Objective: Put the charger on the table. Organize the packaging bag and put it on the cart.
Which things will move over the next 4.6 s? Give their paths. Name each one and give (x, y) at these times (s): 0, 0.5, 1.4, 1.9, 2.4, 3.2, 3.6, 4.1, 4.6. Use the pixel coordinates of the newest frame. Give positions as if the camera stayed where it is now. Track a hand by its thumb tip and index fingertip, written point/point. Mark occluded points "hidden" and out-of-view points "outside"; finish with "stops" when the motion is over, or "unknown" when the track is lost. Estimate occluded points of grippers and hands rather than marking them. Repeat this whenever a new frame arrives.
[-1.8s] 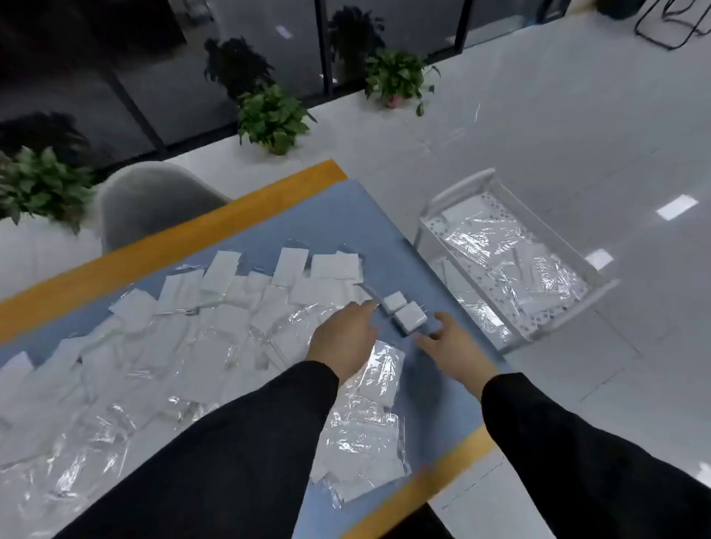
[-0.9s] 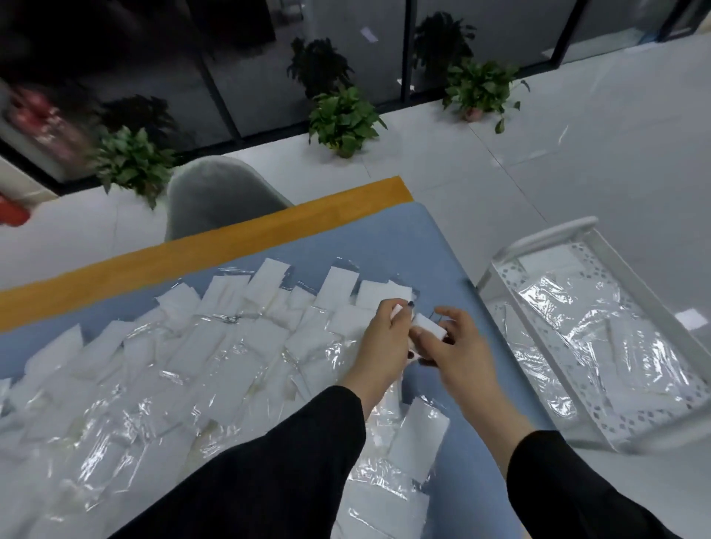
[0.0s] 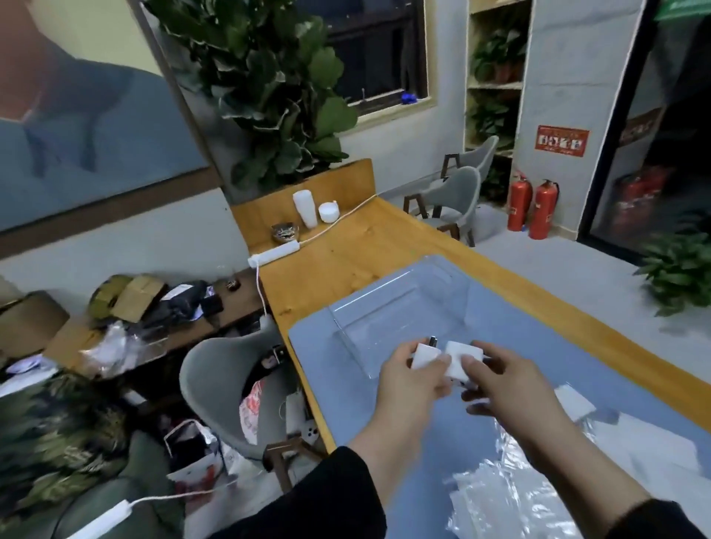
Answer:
small white charger: (427, 357) (288, 248) (288, 256) (287, 240) hidden hidden hidden hidden hidden
larger white charger: (462, 360) (328, 241) (297, 255) (295, 239) hidden hidden hidden hidden hidden
large pile of packaging bags: (589, 478) (589, 478) (589, 478) (589, 478) (589, 478) outside outside hidden hidden
left hand: (447, 360)/(439, 345) (288, 254)/(291, 253) (288, 256)/(285, 257) (335, 212)/(336, 209) outside unknown
right hand: (466, 359)/(463, 346) (333, 247)/(337, 243) (305, 257)/(308, 262) (346, 221)/(350, 222) outside unknown

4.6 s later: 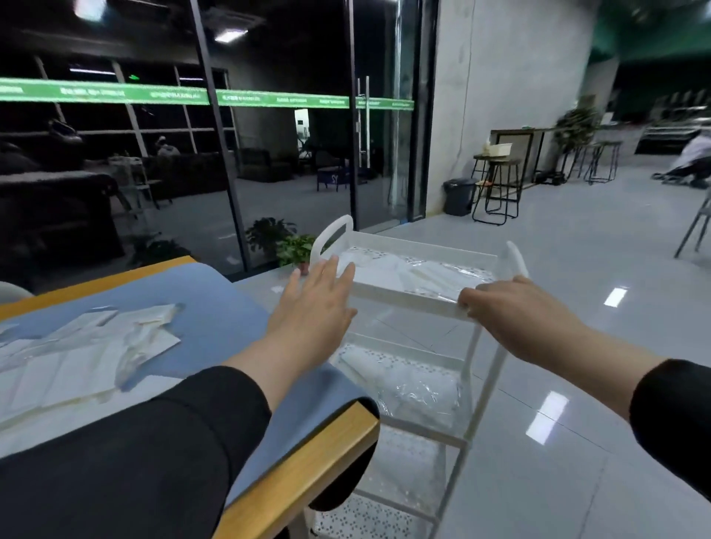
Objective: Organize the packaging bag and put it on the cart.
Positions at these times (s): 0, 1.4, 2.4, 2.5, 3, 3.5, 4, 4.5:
white tiered cart: (405, 367) (515, 437) (511, 429) stops
stack of clear bags with white inserts: hidden (624, 343) (612, 270) (619, 248) (563, 255) (529, 259) (474, 225) (454, 260)
handful of clear packaging bags: hidden hidden hidden hidden hidden hidden (520, 327) (492, 321)
left hand: (352, 302)/(348, 258) (534, 331)/(511, 357) (550, 315)/(531, 324) (551, 291)/(532, 286) (549, 277)/(559, 289) (523, 257)/(531, 270) (468, 231)/(466, 241) (444, 262)/(446, 266)
right hand: (483, 308)/(464, 309) (583, 363)/(582, 311) (618, 275)/(616, 265) (621, 248)/(614, 244) (562, 234)/(563, 219) (553, 271)/(530, 273) (532, 321)/(599, 333) (480, 332)/(521, 324)

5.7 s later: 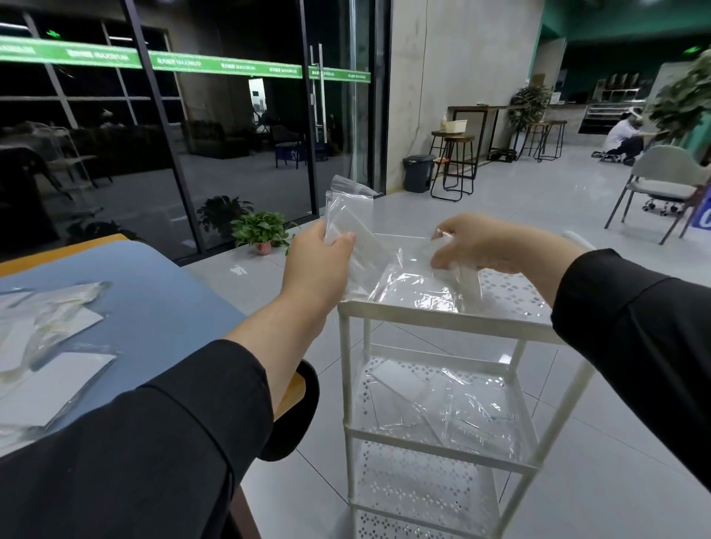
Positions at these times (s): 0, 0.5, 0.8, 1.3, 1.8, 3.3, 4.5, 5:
stack of clear bags with white inserts: (355, 231) (322, 212) (261, 231) (24, 311) (71, 342) (164, 350) (243, 343) (244, 343)
handful of clear packaging bags: (428, 278) (437, 185) (321, 247) (167, 322) hidden hidden hidden hidden
small clear packaging bag: hidden hidden hidden hidden hidden (360, 291) (391, 270) (387, 272)
left hand: (347, 233)/(360, 233) (316, 217)/(326, 220) (263, 216)/(270, 227) (7, 306)/(15, 310) (59, 323)/(65, 331) (150, 346)/(126, 320) (231, 341)/(229, 342) (229, 340)/(230, 341)
right hand: (435, 266)/(431, 246) (439, 174)/(443, 177) (294, 232)/(322, 227) (154, 309)/(175, 281) (54, 330)/(108, 248) (209, 341)/(190, 336) (388, 271)/(407, 269) (374, 279)/(392, 259)

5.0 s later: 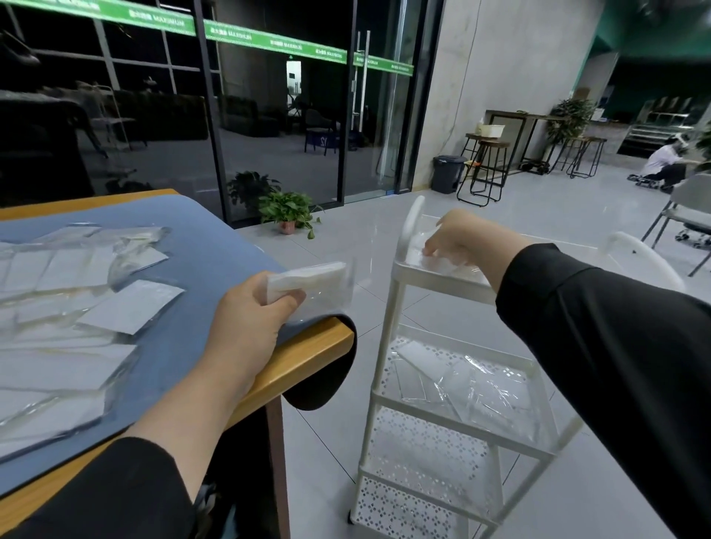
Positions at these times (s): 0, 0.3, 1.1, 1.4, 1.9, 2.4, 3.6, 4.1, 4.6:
stack of clear bags with white inserts: (311, 289) (298, 277) (227, 294) (237, 292) (223, 309) (289, 318) (383, 435) (374, 435) (371, 436)
small clear packaging bag: (435, 250) (473, 157) hidden hidden hidden hidden hidden hidden hidden
long clear packaging bags: (429, 374) (429, 374) (429, 374) (429, 374) (429, 374) (429, 374) (429, 374) (414, 382) (413, 380)
left hand: (298, 283)/(298, 285) (287, 276)/(287, 277) (206, 273)/(203, 296) (210, 269)/(213, 290) (161, 271)/(189, 281) (270, 335)/(271, 328) (383, 449)/(389, 451) (373, 447)/(380, 448) (373, 443)/(378, 444)
right hand: (425, 254)/(442, 238) (484, 155)/(517, 108) (243, 310)/(245, 274) (239, 310)/(261, 244) (239, 317)/(238, 266) (321, 318)/(314, 295) (382, 389)/(421, 354) (404, 383)/(431, 373) (408, 386)/(430, 378)

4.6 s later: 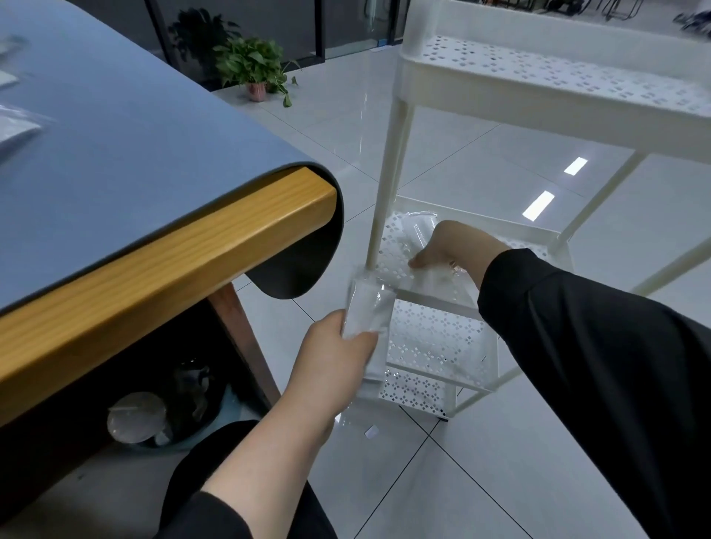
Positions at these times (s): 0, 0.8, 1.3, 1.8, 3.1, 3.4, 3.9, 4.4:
stack of clear bags with white inserts: (368, 325) (380, 337) (416, 403) (407, 385) (390, 383) (391, 384) (373, 396) outside
long clear packaging bags: (431, 253) (469, 292) hidden hidden hidden hidden hidden hidden
crinkled clear packaging bags: (529, 268) (529, 268) (529, 268) (508, 280) (493, 281) (499, 282) (531, 293) hidden
left hand: (371, 332)/(377, 334) (387, 333)/(397, 331) (423, 373)/(425, 365) (413, 350)/(417, 345) (397, 350)/(400, 344) (398, 349)/(399, 343) (377, 352)/(378, 341) unknown
right hand: (411, 265)/(437, 256) (469, 266)/(466, 263) (458, 325)/(437, 305) (502, 316)/(496, 250) (480, 292)/(472, 254) (475, 289)/(491, 262) (520, 283)/(517, 283) unknown

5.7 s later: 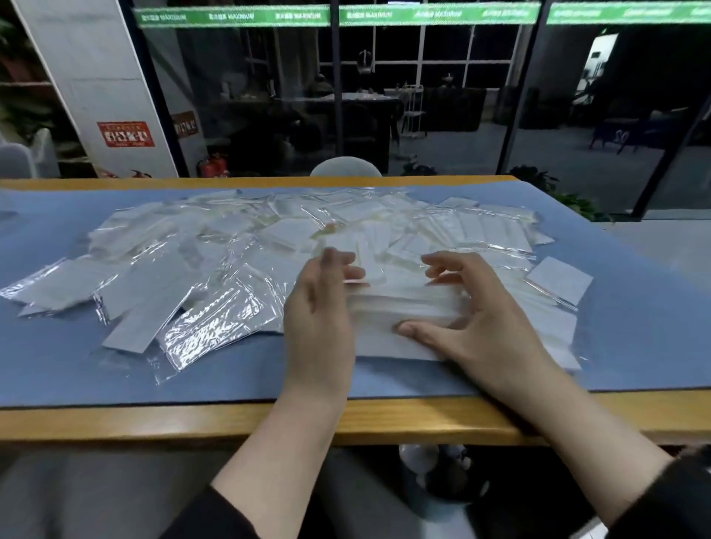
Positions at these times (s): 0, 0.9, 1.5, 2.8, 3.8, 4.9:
stack of clear bags with white inserts: (402, 315) (403, 313) (411, 312) (672, 380) hidden outside
left hand: (338, 245)/(364, 262) (346, 261)/(363, 262) (366, 273)/(373, 280) (603, 364)/(616, 338) outside outside
right hand: (399, 330)/(421, 261) (406, 339)/(417, 272) (404, 334)/(437, 258) outside unknown

